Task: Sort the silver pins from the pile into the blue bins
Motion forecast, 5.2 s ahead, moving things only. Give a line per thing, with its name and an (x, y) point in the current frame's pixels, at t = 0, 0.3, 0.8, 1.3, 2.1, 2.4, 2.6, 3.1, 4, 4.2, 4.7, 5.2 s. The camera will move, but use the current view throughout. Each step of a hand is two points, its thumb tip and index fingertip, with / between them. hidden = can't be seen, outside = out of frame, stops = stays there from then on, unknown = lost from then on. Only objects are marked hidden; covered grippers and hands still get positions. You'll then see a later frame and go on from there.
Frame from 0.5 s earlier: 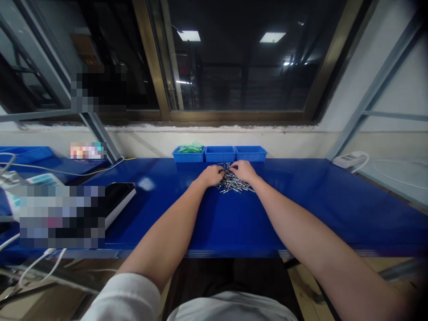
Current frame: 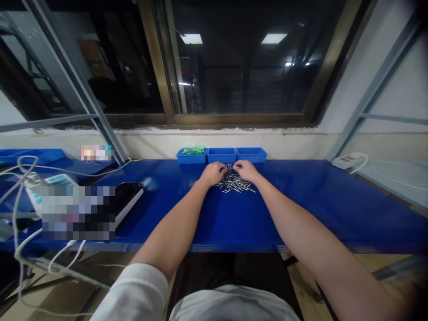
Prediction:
left hand: (226, 170)/(227, 170) (225, 170)/(225, 170) (223, 163)/(224, 161) (223, 166)/(224, 162) (228, 172)/(228, 169) (228, 171)/(228, 168) (228, 170)/(228, 171) (228, 167)/(228, 170) (221, 168)/(222, 164) (221, 169)/(223, 165) stops
right hand: (235, 168)/(233, 170) (231, 169)/(231, 167) (236, 160)/(237, 167) (261, 147)/(253, 150) (237, 174)/(236, 175) (235, 170)/(235, 172) (231, 168)/(230, 170) (233, 161)/(234, 167) (239, 160)/(238, 164) (241, 172)/(242, 172) (237, 173)/(243, 172) (236, 173)/(241, 171)

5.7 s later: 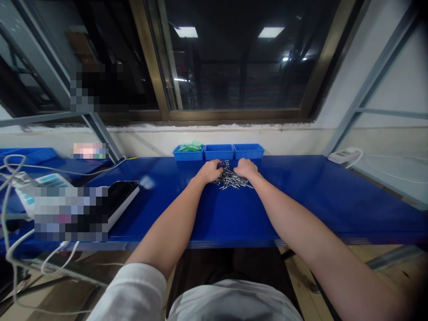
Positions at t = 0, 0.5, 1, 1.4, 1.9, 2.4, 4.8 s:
blue plastic bin: (249, 151) (249, 151) (249, 151) (249, 151) (249, 151) hidden (234, 163)
left hand: (222, 168)/(222, 164) (226, 167)/(226, 165) (228, 166)/(226, 171) (227, 164)/(226, 166) (216, 163)/(219, 161) (217, 166)/(219, 164) (219, 158)/(220, 155)
right hand: (235, 170)/(238, 168) (231, 159)/(233, 165) (228, 163)/(227, 162) (230, 159)/(233, 167) (236, 151)/(232, 154) unknown

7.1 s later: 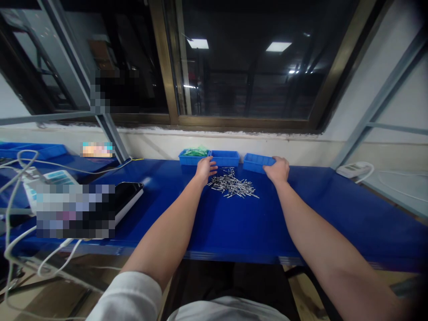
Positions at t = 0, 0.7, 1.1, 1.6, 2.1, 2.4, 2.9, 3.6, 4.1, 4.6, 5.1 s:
left hand: (212, 156)/(213, 158) (217, 159)/(215, 159) (217, 159)/(216, 159) (229, 170)/(228, 168) (218, 169)/(216, 165) (219, 172)/(217, 167) (220, 172)/(219, 169) (207, 165)/(200, 154) (212, 169)/(205, 157) (230, 173)/(231, 172) (226, 165)/(224, 163)
right hand: (266, 165)/(272, 158) (254, 171)/(259, 160) (253, 166)/(253, 161) (253, 164)/(251, 161) (253, 168)/(252, 167) (250, 166)/(249, 165) (243, 130)/(248, 121) (237, 176)/(239, 172) (236, 178)/(234, 180) (236, 171)/(234, 174) (244, 159)/(242, 166)

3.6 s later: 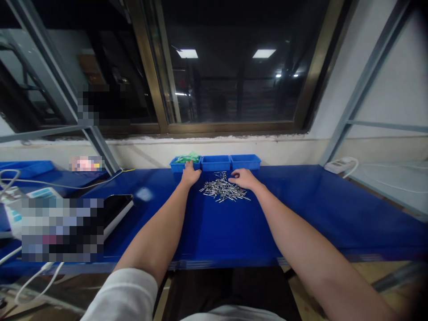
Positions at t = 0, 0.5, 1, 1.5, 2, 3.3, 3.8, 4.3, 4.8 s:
left hand: (200, 171)/(192, 161) (205, 174)/(198, 163) (222, 178)/(223, 177) (218, 170)/(216, 168) (217, 178)/(214, 173) (223, 178)/(224, 179) (222, 174)/(221, 171) (216, 178)/(217, 176) (218, 182)/(220, 180)
right hand: (229, 180)/(231, 176) (228, 182)/(227, 184) (228, 175)/(227, 178) (234, 163)/(234, 169) (238, 169)/(239, 168) (226, 174)/(227, 177) (236, 162)/(236, 169) (241, 166)/(239, 167) (231, 183)/(232, 185)

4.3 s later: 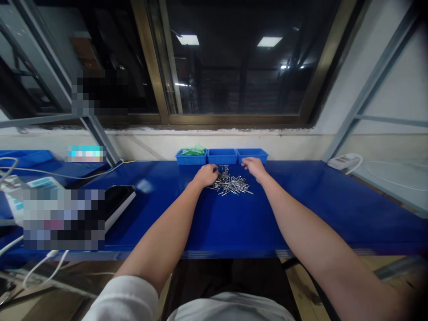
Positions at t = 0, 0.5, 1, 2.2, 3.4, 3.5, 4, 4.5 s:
silver pin: hidden hidden (228, 168) (240, 172) hidden hidden hidden hidden
left hand: (217, 172)/(218, 169) (220, 175)/(221, 173) (229, 173)/(229, 173) (222, 166)/(221, 170) (223, 174)/(219, 171) (223, 174)/(219, 171) (224, 174)/(221, 171) (228, 172)/(230, 173)
right hand: (243, 159)/(241, 161) (233, 177)/(234, 179) (227, 169)/(229, 168) (242, 156)/(243, 166) (238, 179)/(238, 180) (237, 179)/(237, 180) (235, 180)/(236, 181) (229, 170)/(229, 172)

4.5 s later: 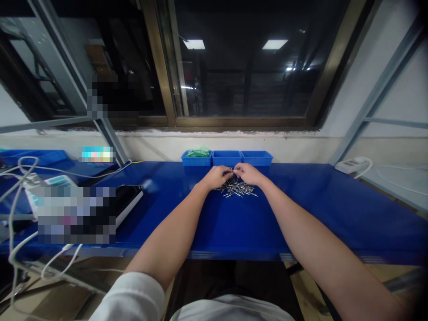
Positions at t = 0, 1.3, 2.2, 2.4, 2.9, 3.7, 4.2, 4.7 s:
left hand: (233, 174)/(235, 175) (220, 172)/(222, 169) (220, 175)/(225, 176) (220, 174)/(224, 175) (227, 173)/(228, 173) (215, 171)/(219, 166) (217, 173)/(219, 172) unknown
right hand: (234, 172)/(234, 174) (244, 172)/(239, 166) (230, 177)/(230, 179) (232, 174)/(231, 175) (230, 170)/(231, 171) (266, 151)/(258, 153) (238, 169)/(239, 172) (234, 170)/(235, 174)

